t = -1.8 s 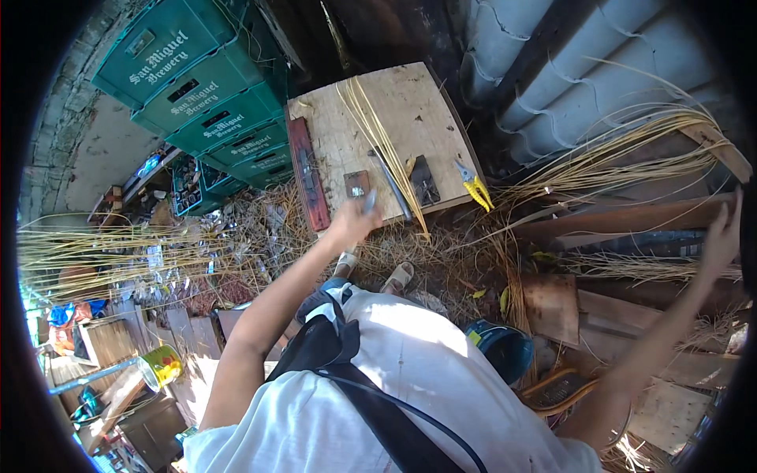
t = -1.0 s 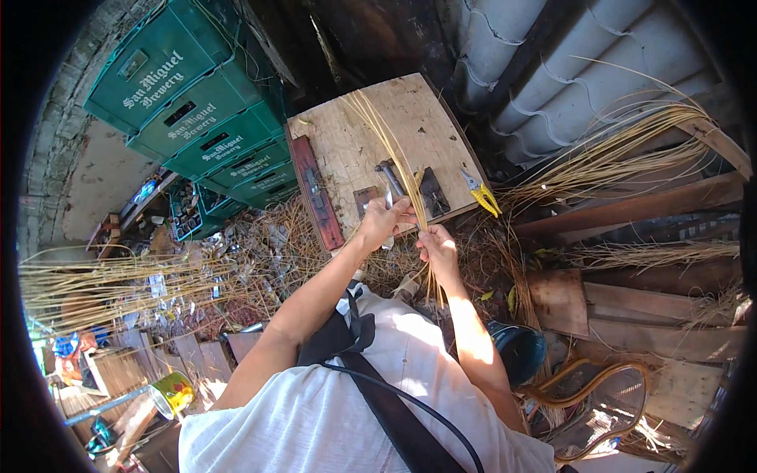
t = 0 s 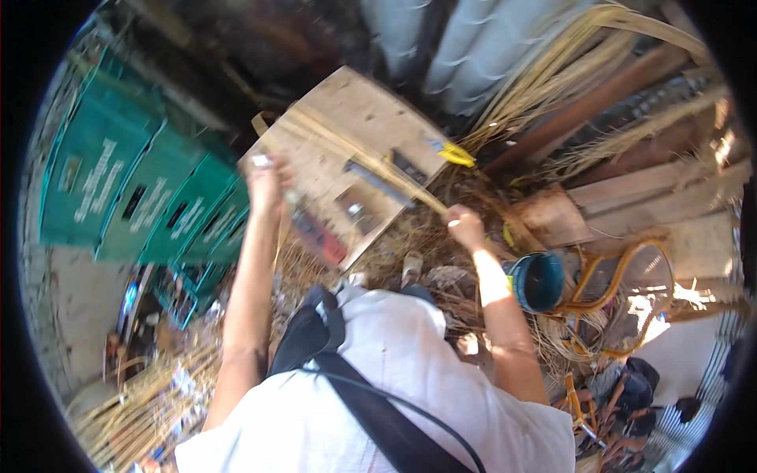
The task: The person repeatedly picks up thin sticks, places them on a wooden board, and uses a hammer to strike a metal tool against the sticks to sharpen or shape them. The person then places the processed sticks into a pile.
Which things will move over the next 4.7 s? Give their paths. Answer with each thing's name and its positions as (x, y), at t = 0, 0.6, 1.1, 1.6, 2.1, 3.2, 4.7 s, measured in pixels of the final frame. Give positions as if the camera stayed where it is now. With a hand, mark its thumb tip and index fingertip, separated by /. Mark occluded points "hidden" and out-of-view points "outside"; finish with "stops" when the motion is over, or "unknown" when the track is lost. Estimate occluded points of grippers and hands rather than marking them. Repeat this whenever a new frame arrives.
small knife with pale handle: (263, 166) (330, 221) (292, 300) (349, 216) (352, 220) (349, 214) (345, 216)
long thin rattan strip: (279, 231) (332, 185) (323, 176) (328, 178) (329, 182) (339, 191) (334, 188)
left hand: (281, 162)/(286, 158) (342, 211)/(341, 216) (302, 308)/(291, 301) (353, 223)/(344, 225) (355, 227)/(347, 227) (354, 226)/(347, 222) (350, 222)/(342, 221)
right hand: (446, 216)/(447, 211) (374, 228)/(376, 231) (370, 223)/(373, 224) (372, 228)/(376, 228) (372, 230)/(376, 231) (386, 242)/(386, 244) (376, 232)/(380, 236)

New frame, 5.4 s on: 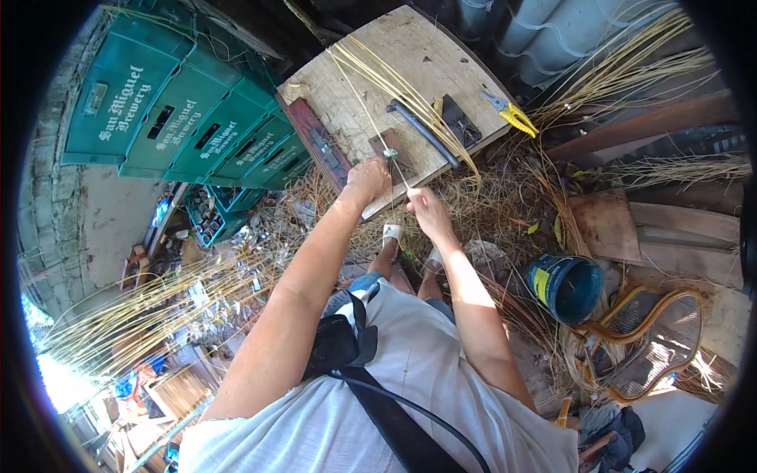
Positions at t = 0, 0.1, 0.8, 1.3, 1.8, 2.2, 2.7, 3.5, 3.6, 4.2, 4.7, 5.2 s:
small knife with pale handle: (382, 161) (385, 158) (384, 161) (383, 162) (404, 185) (439, 226) (289, 273) (365, 184) (347, 153) (327, 97) (388, 168) (386, 166)
long thin rattan strip: (378, 134) (381, 130) (418, 218) (423, 201) (491, 265) (514, 223) (309, 157) (325, 152) (369, 148) (364, 94) (363, 108) (370, 113)
left hand: (384, 173)/(377, 167) (384, 171)/(378, 166) (384, 172)/(378, 166) (386, 172)/(378, 167) (467, 238)/(478, 230) (453, 235)/(454, 236) (286, 241)/(292, 233) (386, 160)/(388, 160) (361, 125)/(367, 132) (334, 92)/(327, 101) (388, 170)/(381, 173) (389, 172)/(379, 172)
right hand: (416, 198)/(419, 194) (412, 191)/(412, 189) (475, 284)/(477, 274) (433, 222)/(435, 222) (505, 274)/(513, 258) (550, 283)/(552, 279) unknown

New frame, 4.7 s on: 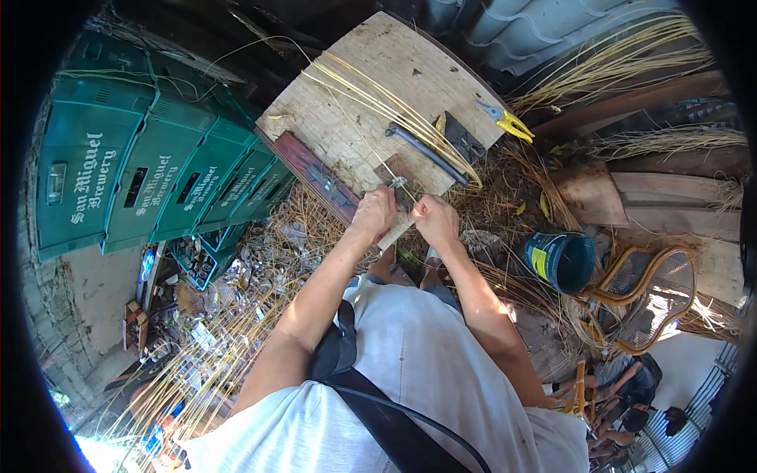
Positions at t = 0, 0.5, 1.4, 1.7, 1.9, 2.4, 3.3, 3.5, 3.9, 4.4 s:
small knife with pale handle: (392, 189) (390, 188) (387, 181) (384, 184) (389, 185) (387, 181) (332, 238) (185, 401) hidden hidden
long thin rattan strip: (358, 132) (367, 137) (401, 185) (410, 202) (440, 235) (401, 183) (424, 264) (336, 252) hidden (116, 404)
left hand: (393, 193)/(384, 195) (395, 195)/(383, 196) (392, 195)/(382, 189) (390, 195)/(379, 188) (390, 196)/(382, 192) (391, 192)/(382, 188) (333, 252)/(337, 248) (206, 408)/(204, 392) unknown
right hand: (418, 207)/(422, 208) (412, 209)/(415, 204) (425, 212)/(424, 212) (461, 261)/(460, 257) (523, 346)/(523, 345) (425, 209)/(425, 209) (461, 275)/(454, 271) (368, 262)/(353, 255) unknown

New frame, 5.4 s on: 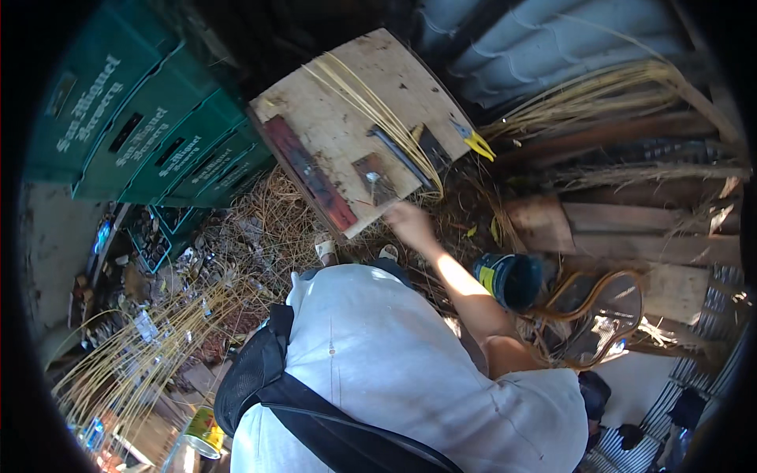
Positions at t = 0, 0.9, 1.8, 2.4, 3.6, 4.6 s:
small knife with pale handle: hidden (395, 201) (345, 163) (315, 199) (321, 197) (332, 169)
small bundle of rattan strips: (381, 117) (403, 143) (388, 138) (387, 122) stops
long thin rattan strip: hidden hidden (366, 149) (329, 171) (341, 186) (349, 152)
left hand: (265, 320)/(266, 323) (413, 175)/(413, 176) (355, 138)/(355, 138) (333, 178)/(334, 181) (341, 179)/(341, 179) (354, 150)/(348, 157)
right hand: (392, 216)/(388, 213) (444, 202)/(440, 199) (439, 211)/(439, 210) (371, 182)/(380, 177) (396, 247)/(398, 244) (374, 180)/(374, 185)

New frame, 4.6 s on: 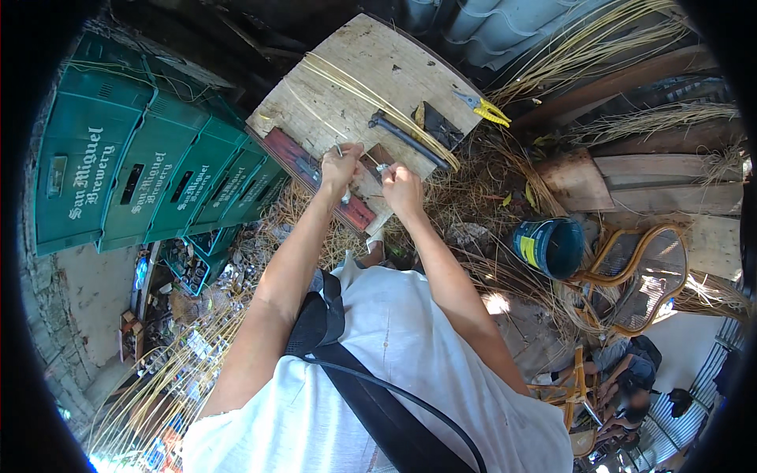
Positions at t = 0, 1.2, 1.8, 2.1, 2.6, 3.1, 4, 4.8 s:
small knife with pale handle: (343, 169) (376, 177) (372, 174) stops
long thin rattan strip: (356, 148) (357, 143) (387, 182) (406, 209) (382, 169) (415, 214) (399, 193) (408, 204)
left hand: (361, 146)/(357, 153) (380, 188)/(368, 182) stops
right hand: (387, 171)/(389, 176) (401, 192)/(405, 191) (441, 246)/(442, 242) (487, 305)/(490, 295) (415, 204)/(416, 206) (477, 273)/(480, 254) (416, 200)/(413, 196) (435, 228)/(435, 217)

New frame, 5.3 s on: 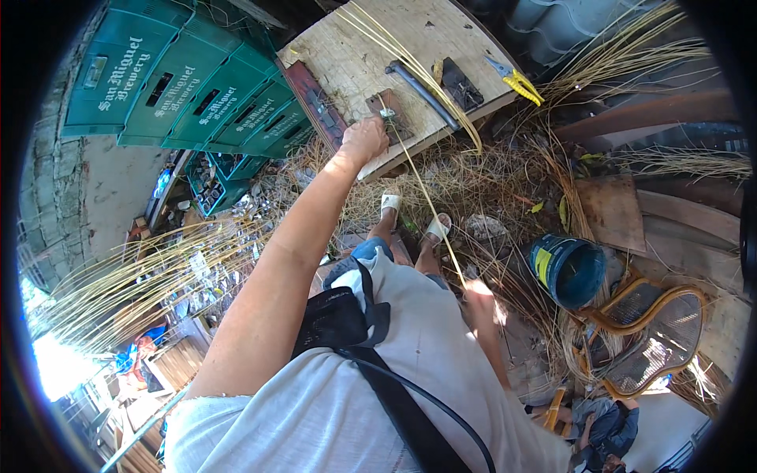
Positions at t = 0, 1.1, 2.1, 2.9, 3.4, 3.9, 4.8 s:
small knife with pale handle: (381, 121) (237, 270) (354, 174) (352, 100) (389, 128) (384, 124) (137, 185)
long thin rattan strip: (427, 199) (404, 252) (372, 194) (375, 86) (376, 84) (397, 129) (346, 164)
left hand: (383, 134)/(376, 130) (258, 277)/(256, 277) (346, 191)/(343, 177) (361, 112)/(348, 114) (389, 134)/(381, 134) (385, 136)/(380, 129) (140, 177)/(157, 158)
right hand: (466, 294)/(466, 292) (687, 281)/(685, 279) (395, 204)/(391, 196) (396, 111)/(401, 117) (403, 141)/(411, 145) (435, 197)/(438, 199) (374, 181)/(364, 166)

